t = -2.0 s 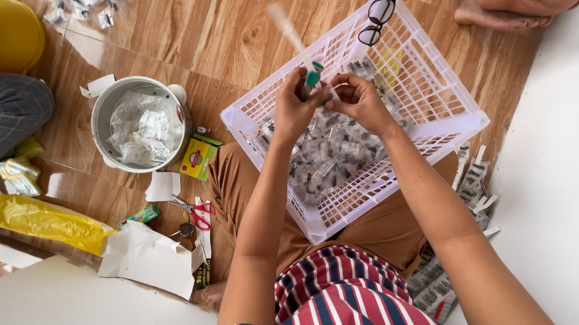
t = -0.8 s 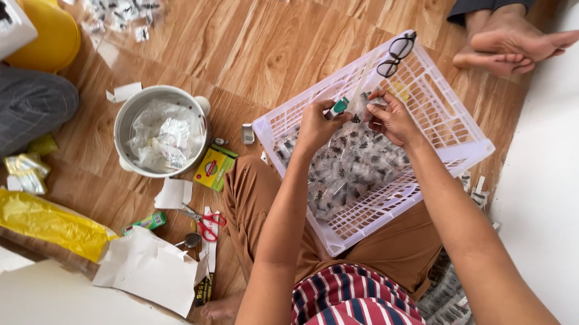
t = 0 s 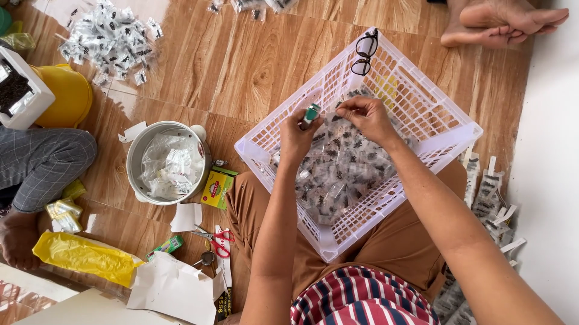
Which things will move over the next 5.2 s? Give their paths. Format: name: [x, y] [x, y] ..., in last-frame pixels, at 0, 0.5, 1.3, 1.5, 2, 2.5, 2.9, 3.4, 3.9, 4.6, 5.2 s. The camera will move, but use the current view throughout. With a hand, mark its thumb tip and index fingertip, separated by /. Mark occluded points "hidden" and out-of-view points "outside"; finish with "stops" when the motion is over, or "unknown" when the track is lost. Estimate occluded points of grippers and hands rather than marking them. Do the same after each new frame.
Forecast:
small green stapler: [309, 115] [305, 113] [300, 111] [301, 112] [301, 112] [305, 110] [318, 123] [319, 124] [314, 118] [271, 117] [291, 115]
long white paper strip: [323, 95] [309, 88] [309, 81] [308, 81] [310, 83] [319, 76] [317, 79] [309, 95] [309, 80] [272, 96] [297, 87]
small clear packet of peppercorns: [335, 119] [332, 131] [327, 126] [327, 126] [327, 128] [331, 121] [336, 128] [334, 130] [330, 125] hidden hidden
left hand: [322, 121]/[317, 119] [330, 119]/[317, 117] [325, 117]/[307, 100] [325, 117]/[308, 100] [325, 118]/[307, 101] [320, 114]/[314, 104] [333, 130]/[325, 111] [332, 131]/[323, 117] [327, 124]/[317, 109] [286, 110]/[276, 112] [309, 115]/[303, 119]
right hand: [336, 112]/[338, 108] [328, 126]/[330, 117] [324, 128]/[325, 124] [325, 125]/[326, 122] [326, 127]/[326, 121] [329, 122]/[331, 116] [329, 125]/[330, 116] [330, 133]/[331, 118] [328, 130]/[332, 107] [313, 150]/[307, 143] [351, 101]/[351, 95]

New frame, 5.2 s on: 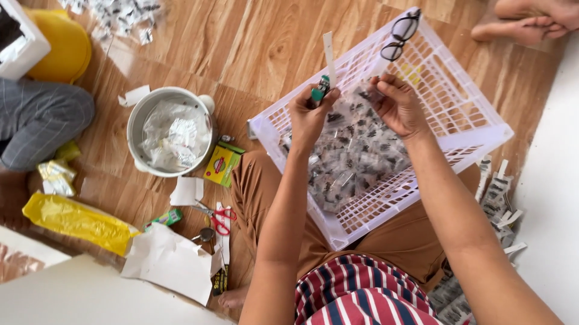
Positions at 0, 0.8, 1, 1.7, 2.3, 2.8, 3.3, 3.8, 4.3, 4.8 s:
small green stapler: [318, 92] [339, 94] [330, 89] [324, 93] [326, 89] [323, 91] [318, 90] stops
long white paper strip: [330, 61] [355, 76] [341, 65] [327, 67] [335, 61] [334, 60] [339, 57] [329, 64] [324, 63] [340, 54]
small clear packet of peppercorns: [367, 93] [362, 105] [367, 90] [348, 108] [351, 106] [352, 108] [354, 106] [350, 110] [350, 110] [358, 102]
left hand: [339, 94]/[331, 98] [360, 94]/[349, 95] [346, 91]/[337, 98] [353, 98]/[334, 82] [352, 92]/[336, 78] [350, 93]/[336, 81] [350, 93]/[336, 82] [351, 96]/[335, 82] [349, 94]/[334, 84] [346, 93]/[329, 81]
right hand: [381, 85]/[382, 78] [361, 95]/[364, 89] [373, 84]/[375, 79] [351, 112]/[353, 98] [349, 103]/[350, 101] [353, 99]/[352, 98] [355, 96]/[354, 94] [349, 108]/[349, 105] [346, 108]/[347, 106] [352, 100]/[354, 97]

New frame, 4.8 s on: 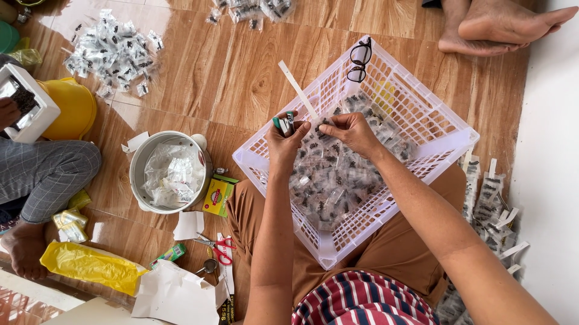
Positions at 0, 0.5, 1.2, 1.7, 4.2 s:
small green stapler: [284, 125] [290, 118] [312, 129] [309, 130] [298, 118]
long white paper strip: [299, 90] [302, 87] [298, 108] [301, 101] [290, 90]
left hand: [310, 122]/[295, 114] [306, 121]/[302, 120] [323, 136]/[315, 121] [314, 136]/[311, 125] [309, 125]/[306, 116]
right hand: [316, 128]/[318, 125] [319, 127]/[321, 123] [323, 128]/[324, 126] [323, 131]/[322, 120] [344, 114]/[345, 111]

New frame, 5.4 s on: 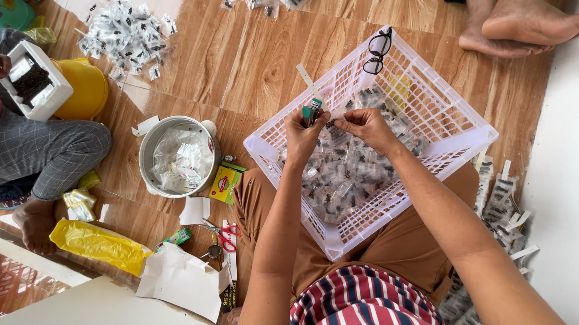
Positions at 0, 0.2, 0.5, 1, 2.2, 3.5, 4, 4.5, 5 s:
small green stapler: [311, 112] [312, 112] [308, 110] [307, 111] [327, 117] [269, 113] [308, 110] [331, 120] [323, 114]
long white paper strip: [310, 85] [312, 84] [311, 86] [314, 87] [319, 96] [260, 78] [319, 82] [329, 100] [316, 93]
small clear packet of peppercorns: [335, 125] [335, 126] [336, 128] [336, 125] [345, 119] hidden hidden hidden hidden
small clear packet of peppercorns: hidden hidden hidden hidden hidden hidden [340, 112] [347, 130] [351, 114]
left hand: [330, 113]/[325, 116] [331, 113]/[326, 115] [333, 114]/[324, 110] [333, 115]/[322, 110] [340, 125]/[332, 112] [277, 104]/[270, 106] [318, 116]/[308, 100] [338, 127]/[336, 121] [334, 117]/[329, 117]
right hand: [334, 122]/[335, 120] [335, 120]/[336, 119] [336, 121]/[336, 119] [336, 123]/[337, 119] [338, 125]/[339, 108] [319, 135]/[323, 136] [343, 108]/[341, 105] [342, 123]/[344, 116] [356, 110]/[358, 106]

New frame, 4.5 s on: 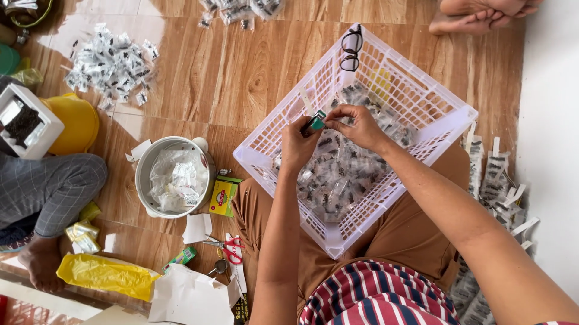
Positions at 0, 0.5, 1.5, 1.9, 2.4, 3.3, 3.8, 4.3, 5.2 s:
small green stapler: [314, 124] [305, 119] [301, 116] [300, 116] [304, 116] [304, 113] [316, 122] [307, 123] [273, 112]
long white paper strip: [308, 105] [295, 100] [292, 97] [291, 95] [294, 94] [306, 87] [303, 98] [308, 100] [266, 97]
small clear packet of peppercorns: [329, 132] [331, 116] [322, 129] [324, 127] [325, 127] [327, 117] [334, 120] hidden hidden
left hand: [322, 130]/[319, 124] [315, 121]/[311, 121] [318, 122]/[305, 114] [318, 119]/[305, 113] [320, 118]/[308, 113] [317, 118]/[310, 113] [329, 131]/[318, 115] [319, 131]/[311, 119] [287, 113]/[281, 112]
right hand: [323, 125]/[325, 119] [334, 112]/[336, 107] [320, 134]/[322, 131] [326, 129]/[328, 127] [327, 127]/[328, 126] [328, 119]/[328, 116] [325, 122]/[328, 118] [322, 130]/[318, 111] [331, 101]/[334, 93]

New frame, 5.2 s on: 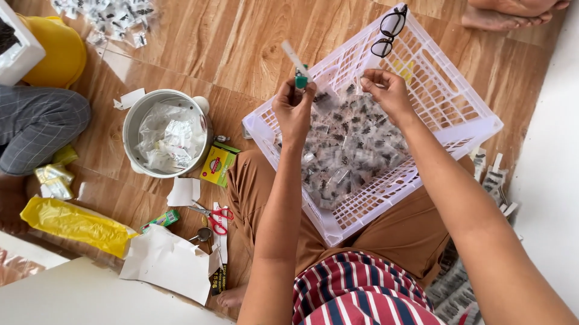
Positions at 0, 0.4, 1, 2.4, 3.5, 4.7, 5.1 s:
small green stapler: [300, 80] [299, 89] [313, 91] [338, 94] [320, 91] [325, 88] [324, 85]
long white paper strip: [297, 61] [298, 68] [321, 77] hidden [334, 82] [331, 68] [336, 69]
small clear packet of peppercorns: hidden [347, 106] [344, 90] [356, 101] [348, 104] [348, 103] [353, 99]
left hand: [316, 84]/[309, 82] [308, 89]/[296, 79] [326, 97]/[320, 93] [343, 98]/[343, 86] [345, 100]/[329, 84] [342, 95]/[329, 84] [339, 93]/[326, 80]
right hand: [360, 82]/[364, 74] [343, 111]/[345, 99] [344, 97]/[339, 94] [352, 95]/[352, 90] [346, 102]/[346, 93] [340, 108]/[346, 112] [345, 100]/[349, 109]

